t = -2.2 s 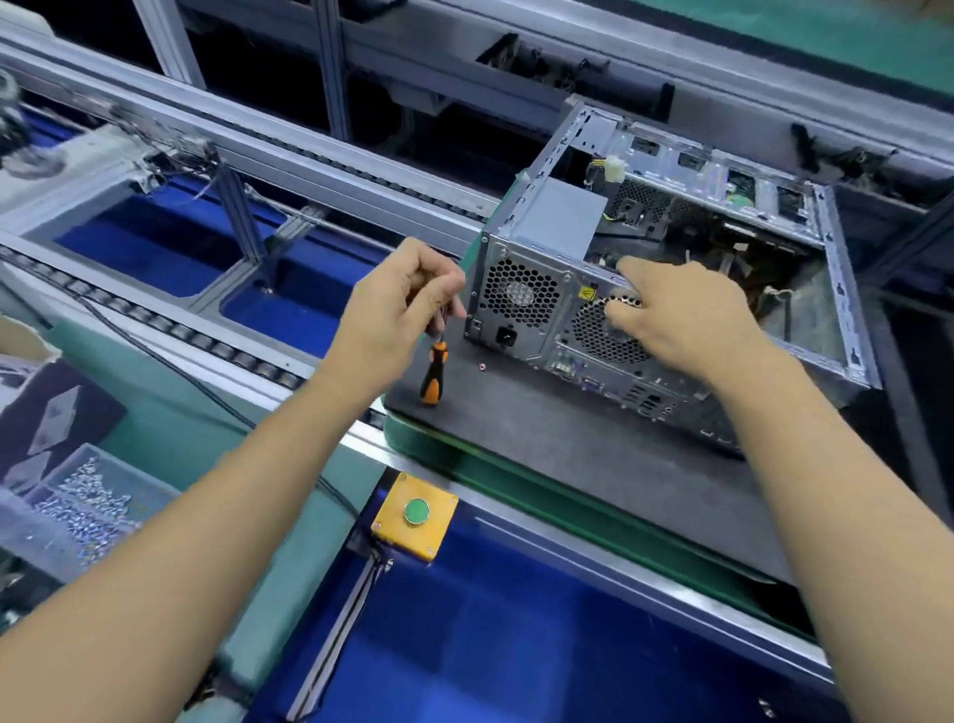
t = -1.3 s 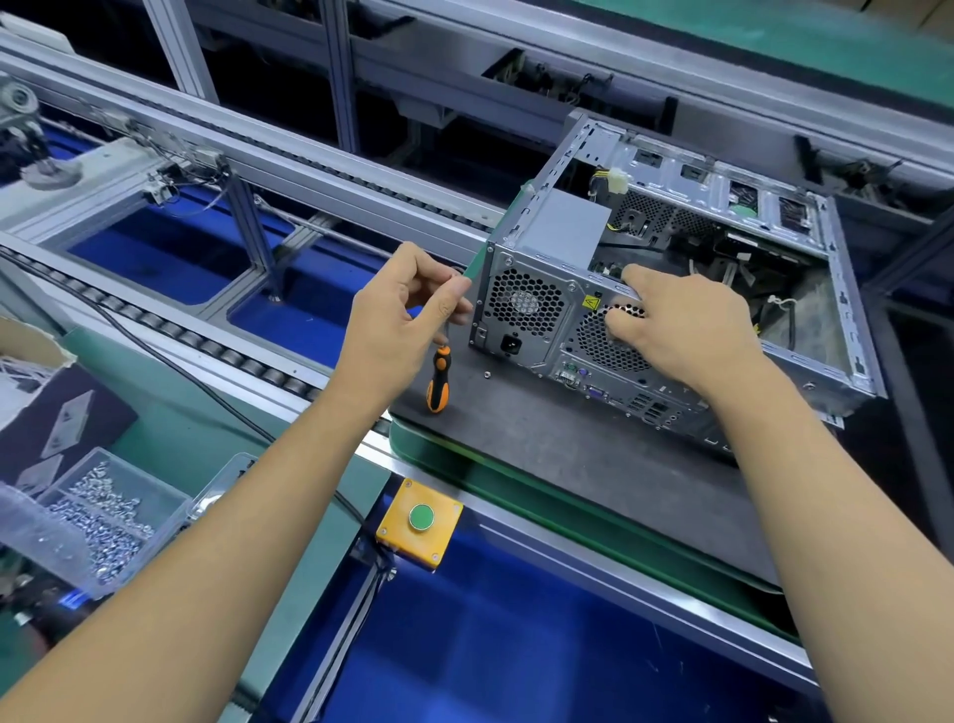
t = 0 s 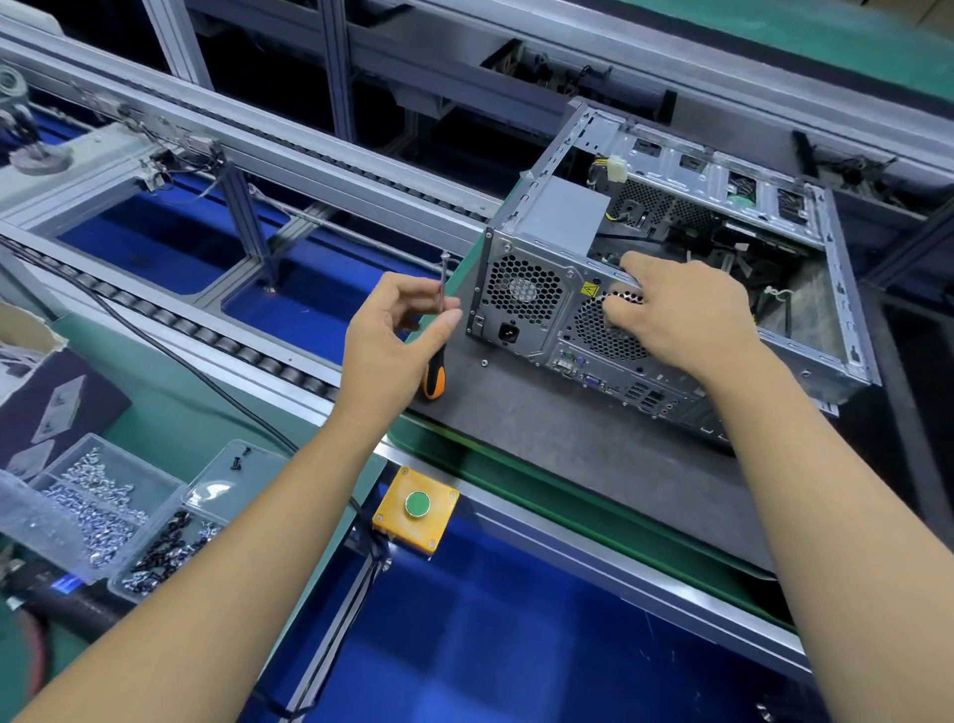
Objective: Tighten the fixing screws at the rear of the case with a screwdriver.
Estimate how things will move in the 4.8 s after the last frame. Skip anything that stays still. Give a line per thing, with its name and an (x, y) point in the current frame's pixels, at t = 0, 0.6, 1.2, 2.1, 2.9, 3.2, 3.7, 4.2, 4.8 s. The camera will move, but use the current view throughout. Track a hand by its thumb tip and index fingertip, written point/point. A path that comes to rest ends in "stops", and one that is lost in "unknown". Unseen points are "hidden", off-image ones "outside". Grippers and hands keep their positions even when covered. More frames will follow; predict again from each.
orange and black screwdriver: (438, 340) (456, 334) (488, 457) (502, 438) (509, 425) (510, 421) (503, 442) (497, 456) (503, 455)
small silver screw: (446, 256) (473, 274) (514, 411) (523, 398) (523, 394) (522, 394) hidden hidden hidden
left hand: (459, 313)/(441, 296) (451, 347)/(454, 339) (488, 461)/(489, 457) (497, 442)/(494, 455) (505, 430)/(506, 436) (506, 434)/(508, 438) (508, 452)/(495, 431) (491, 474)/(489, 484) (490, 473)/(491, 458)
right hand: (615, 300)/(642, 295) (615, 322)/(641, 310) (612, 333)/(642, 323) (609, 333)/(647, 324) (608, 330)/(632, 314) (570, 417)/(581, 409) (519, 395)/(523, 415) (534, 396)/(530, 415) (534, 403)/(529, 417)

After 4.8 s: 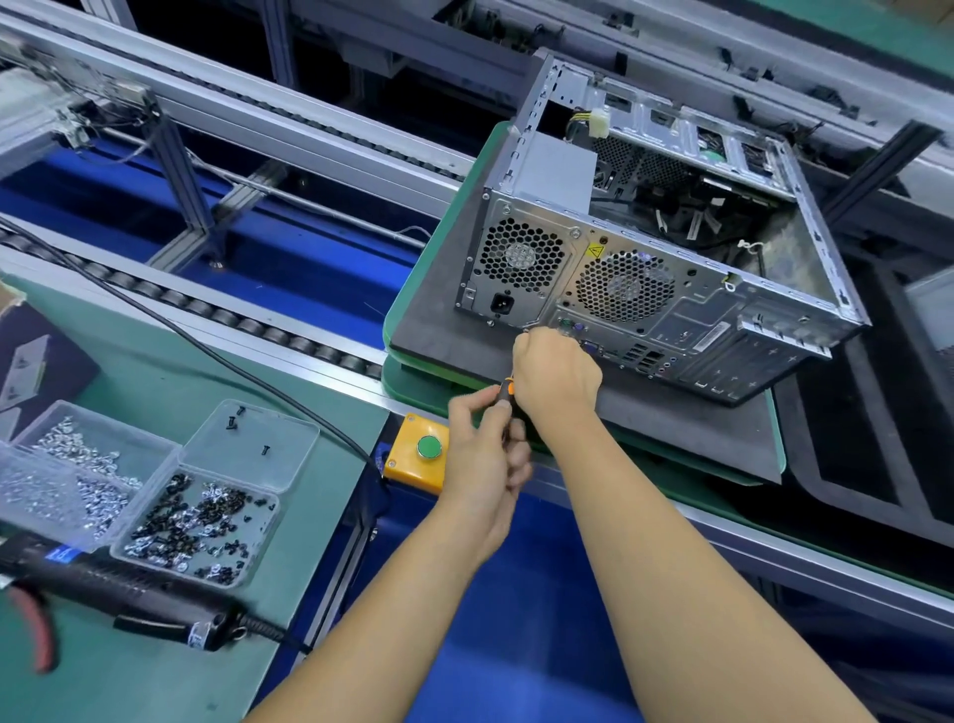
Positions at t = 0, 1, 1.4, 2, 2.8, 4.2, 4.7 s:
left hand: (503, 406)/(502, 392) (496, 401)/(507, 417) (512, 409)/(500, 401) (503, 397)/(475, 374) (502, 418)/(482, 437) (517, 411)/(522, 428) (501, 383)/(494, 391)

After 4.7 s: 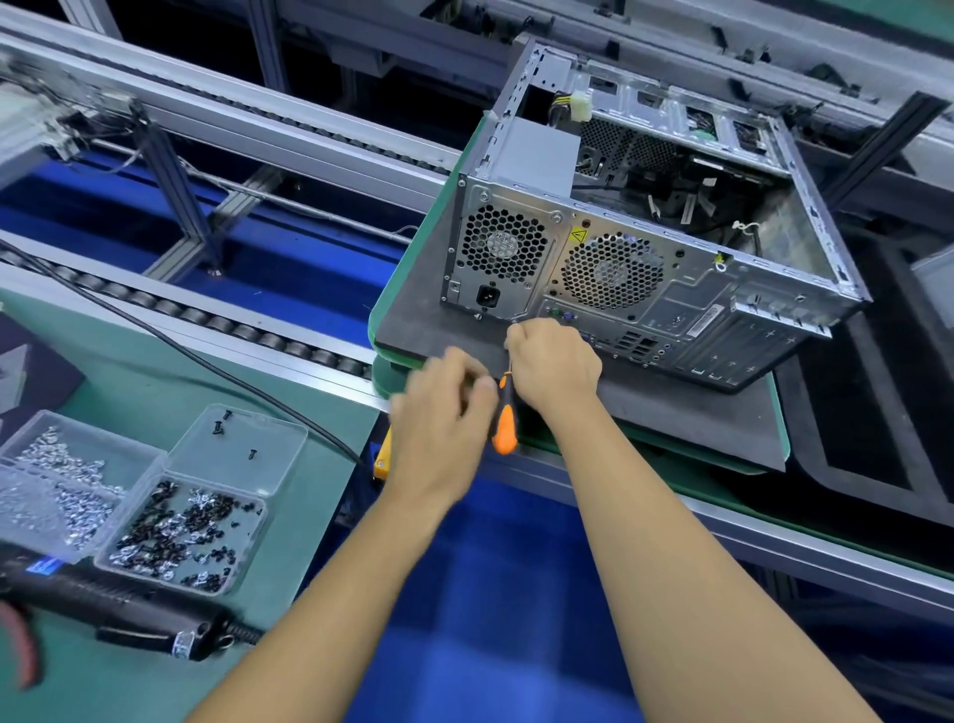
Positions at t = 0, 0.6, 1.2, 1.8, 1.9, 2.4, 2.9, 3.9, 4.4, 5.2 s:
orange and black screwdriver: (505, 400) (538, 405) (547, 407) (549, 418) (550, 418) (548, 420) (545, 415) (447, 371) (440, 367) (430, 366)
small silver screw: (479, 315) (495, 317) (513, 320) (515, 326) (514, 327) (510, 324) (506, 316) (455, 286) stops
left hand: (486, 376)/(480, 385) (488, 318)/(468, 323) (507, 323)/(504, 313) (513, 334)/(510, 322) (513, 333)/(510, 322) (507, 332)/(512, 318) (515, 322)/(512, 292) (444, 385)/(455, 378) (439, 374)/(448, 372) (440, 373)/(434, 351)
right hand: (525, 326)/(519, 348) (533, 353)/(528, 368) (526, 341)/(525, 365) (523, 342)/(524, 368) (523, 344)/(524, 370) (523, 333)/(522, 360) (528, 330)/(522, 357) (458, 314)/(467, 339) (457, 308)/(465, 331) (457, 307)/(446, 335)

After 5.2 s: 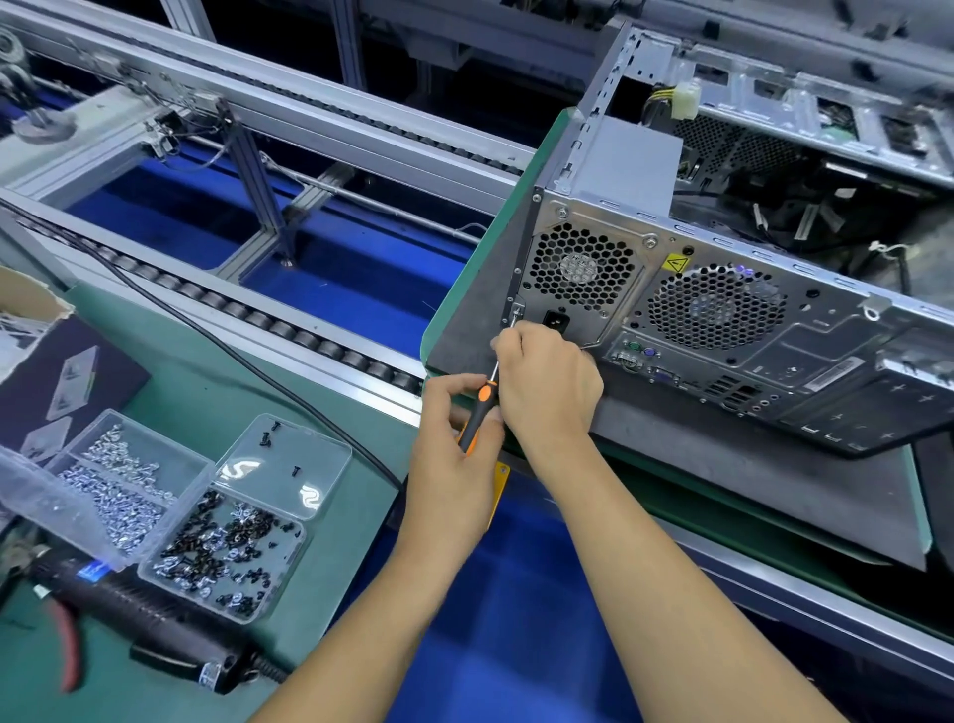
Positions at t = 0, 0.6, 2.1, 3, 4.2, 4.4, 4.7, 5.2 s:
orange and black screwdriver: (484, 397) (474, 395) (493, 391) (485, 384) (499, 390) (502, 386) (496, 378) (480, 380)
left hand: (495, 408)/(491, 385) (478, 407)/(492, 388) (477, 403)/(493, 429) (491, 412)/(482, 384) (482, 404)/(481, 407) (496, 396)/(502, 419) (487, 400)/(473, 409) (489, 396)/(467, 398)
right hand: (519, 331)/(505, 360) (509, 323)/(495, 354) (519, 318)/(497, 330) (516, 316)/(504, 328) (516, 322)/(490, 334) (513, 317)/(490, 333) (504, 321)/(489, 340) (486, 334)/(458, 365)

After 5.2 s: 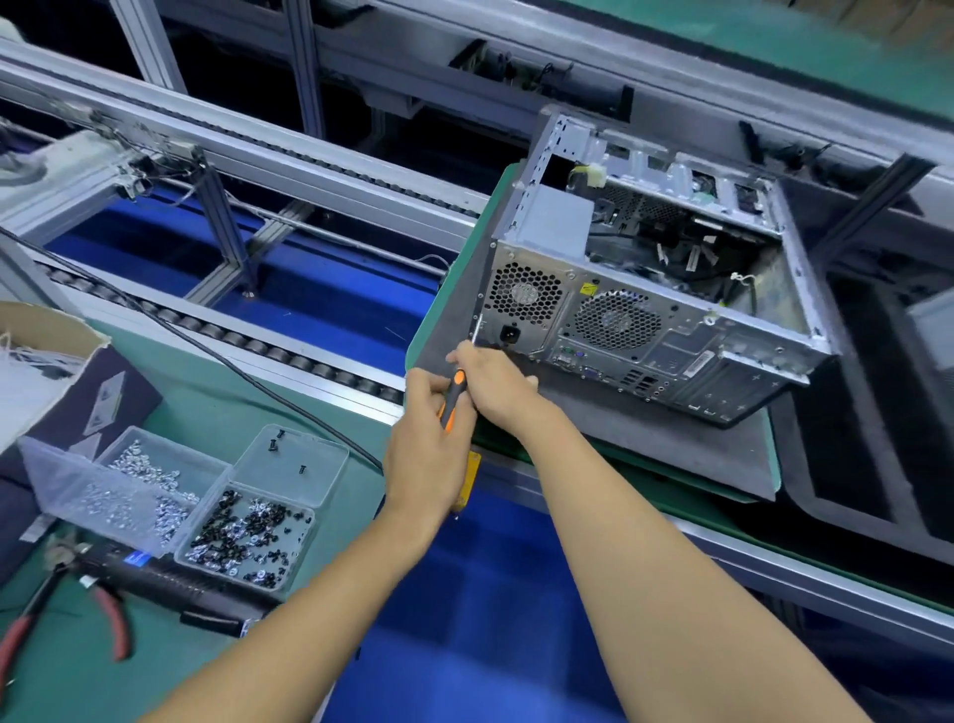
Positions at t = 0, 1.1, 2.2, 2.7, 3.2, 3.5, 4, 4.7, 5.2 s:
orange and black screwdriver: (458, 382) (893, 312) (820, 342) (818, 344) (840, 338) (849, 337) (849, 338) (850, 336) (865, 332)
left hand: (466, 392)/(450, 394) (864, 342)/(860, 326) (755, 406)/(759, 398) (765, 431)/(775, 434) (789, 398)/(787, 399) (783, 367)/(776, 369) (803, 386)/(803, 388) (775, 424)/(763, 412) (798, 388)/(777, 398)
right hand: (460, 347)/(439, 373) (899, 326)/(902, 323) (823, 361)/(835, 352) (822, 362)/(835, 352) (850, 360)/(855, 349) (856, 362)/(859, 350) (856, 364)/(860, 349) (860, 362)/(863, 348) (878, 354)/(869, 344)

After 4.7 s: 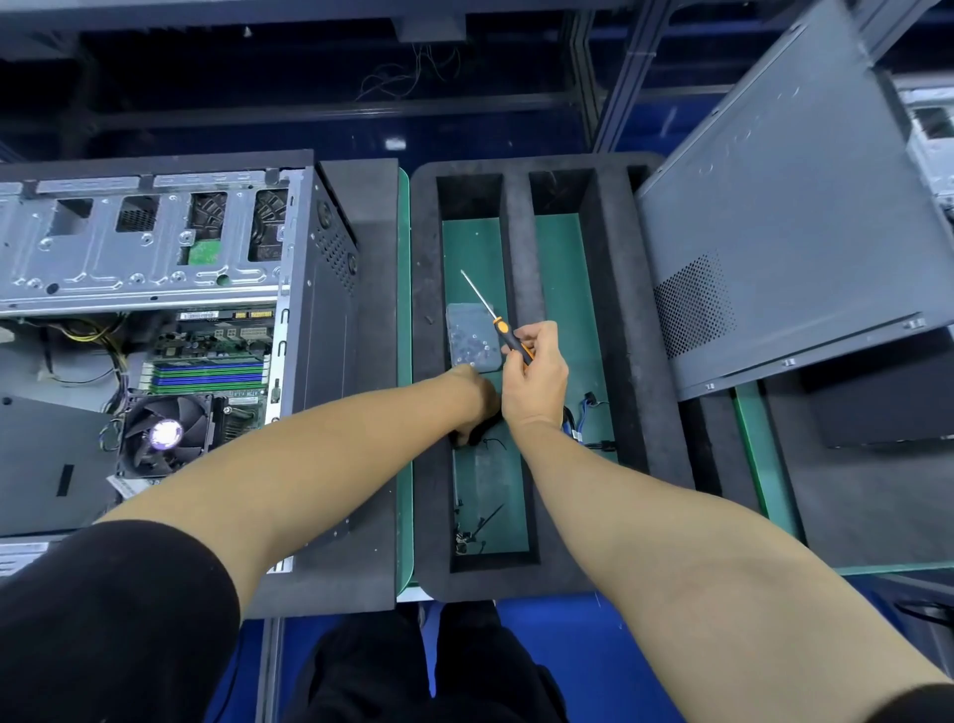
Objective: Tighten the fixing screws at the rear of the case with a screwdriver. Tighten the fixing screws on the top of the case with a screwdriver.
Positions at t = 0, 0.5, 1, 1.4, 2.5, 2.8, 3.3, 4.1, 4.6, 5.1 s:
orange and black screwdriver: (502, 328) (508, 325) (506, 324) (505, 326) (504, 325) (501, 327) (501, 327) (501, 328) (506, 326) (438, 242)
left hand: (466, 443)/(475, 411) (483, 391)/(465, 409) (478, 423)/(467, 414) (460, 434)/(474, 425) (485, 406)/(473, 392) (459, 386)/(446, 384) (467, 414)/(476, 401) (471, 412)/(477, 405) (473, 371)/(467, 367) (245, 230)/(232, 236)
right hand: (519, 358)/(516, 341) (521, 355)/(518, 337) (521, 354)/(517, 337) (520, 355)/(517, 337) (520, 355)/(516, 337) (518, 357)/(514, 340) (517, 360)/(513, 341) (517, 357)/(513, 341) (523, 357)/(518, 340) (470, 278)/(449, 257)

